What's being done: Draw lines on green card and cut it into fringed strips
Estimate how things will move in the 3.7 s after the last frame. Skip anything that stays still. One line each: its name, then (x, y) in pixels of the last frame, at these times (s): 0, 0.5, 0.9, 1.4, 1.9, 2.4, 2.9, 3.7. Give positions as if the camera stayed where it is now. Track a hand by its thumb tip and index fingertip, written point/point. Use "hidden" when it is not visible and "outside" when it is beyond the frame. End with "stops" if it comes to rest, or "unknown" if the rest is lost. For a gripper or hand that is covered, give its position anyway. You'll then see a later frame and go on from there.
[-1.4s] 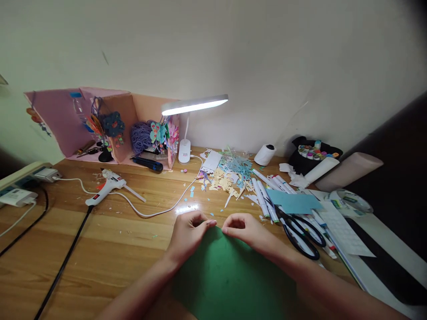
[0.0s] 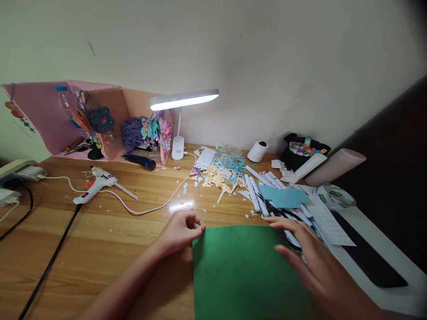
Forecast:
green card sheet: (244, 276) (240, 274) (244, 281) (250, 290) (257, 293) (252, 295) (229, 294) (204, 255)
left hand: (210, 229)/(204, 232) (210, 226)/(207, 232) (215, 234)/(215, 228) (225, 238)/(220, 247) (220, 238)/(216, 247) (223, 239)/(219, 254) (213, 233)/(219, 237) (185, 200)/(186, 201)

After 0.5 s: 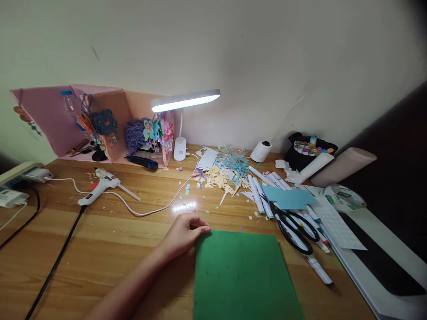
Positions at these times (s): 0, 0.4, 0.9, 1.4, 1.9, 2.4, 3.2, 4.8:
green card sheet: (244, 277) (248, 285) (254, 294) (261, 297) (256, 300) (233, 298) (207, 258) (212, 250)
left hand: (212, 228)/(210, 234) (218, 236)/(217, 230) (228, 240)/(223, 250) (223, 240)/(219, 249) (225, 241)/(222, 257) (216, 235)/(222, 239) (187, 201)/(188, 202) (190, 198)/(183, 205)

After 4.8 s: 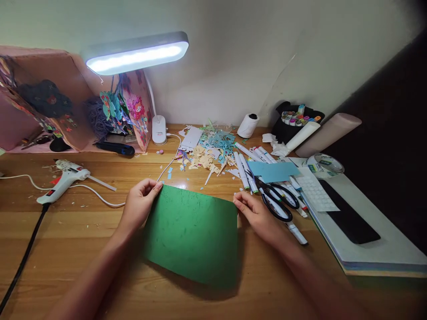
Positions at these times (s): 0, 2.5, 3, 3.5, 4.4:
green card sheet: (193, 233) (195, 255) (186, 260) (201, 267) (189, 248)
right hand: (234, 200)/(237, 208) (227, 220)/(219, 228) (219, 223)/(222, 207) (224, 215)/(223, 187) (231, 196)/(235, 198)

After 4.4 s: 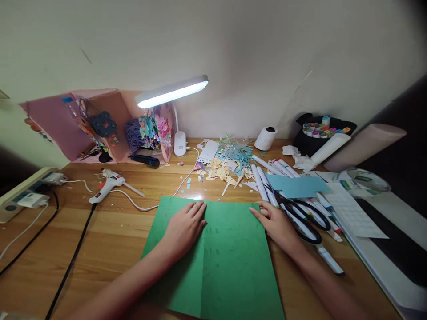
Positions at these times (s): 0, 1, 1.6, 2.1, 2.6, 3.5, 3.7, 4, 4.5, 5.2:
green card sheet: (207, 256) (205, 257) (213, 249) stops
right hand: (249, 209)/(253, 211) (252, 216)/(254, 217) (255, 207)/(262, 217) (255, 210)/(267, 227) (257, 214)/(270, 232) (262, 217)/(265, 233) unknown

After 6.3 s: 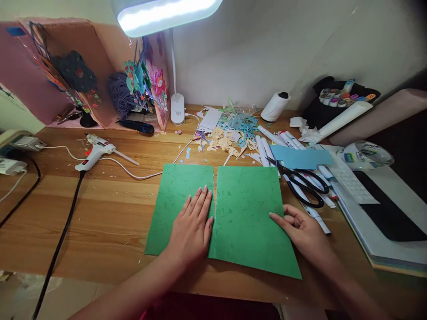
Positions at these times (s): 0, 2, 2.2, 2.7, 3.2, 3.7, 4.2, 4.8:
green card sheet: (183, 209) (186, 208) (191, 205) (243, 176) (220, 188) (239, 209) (240, 211) (243, 207)
green card half sheet: (252, 218) hidden (361, 191) stops
left hand: (212, 217)/(213, 193) (176, 204)/(163, 189) (182, 194)/(182, 184) (197, 161)/(218, 176) (221, 188)/(227, 181) (236, 207)/(237, 215) stops

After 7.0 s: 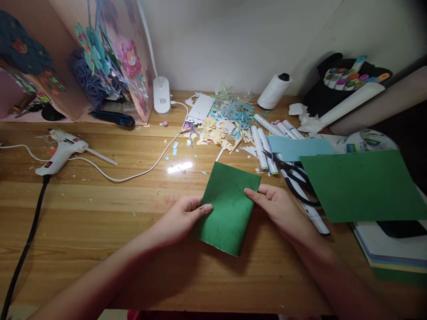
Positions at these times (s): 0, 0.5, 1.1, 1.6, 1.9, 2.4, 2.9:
green card sheet: (227, 207) (227, 202) (226, 191) (225, 189) (221, 185) (222, 178) (219, 171)
left hand: (219, 209)/(220, 220) (219, 204)/(222, 209) (218, 202)/(221, 206) (215, 199)/(220, 202) (215, 196)/(218, 199) (213, 192)/(217, 199) (213, 191)/(214, 197)
right hand: (244, 188)/(240, 194) (239, 192)/(240, 198) (238, 190)/(233, 196) (235, 194)/(236, 207) (233, 195)/(239, 212) (233, 192)/(242, 213) (234, 196)/(250, 219)

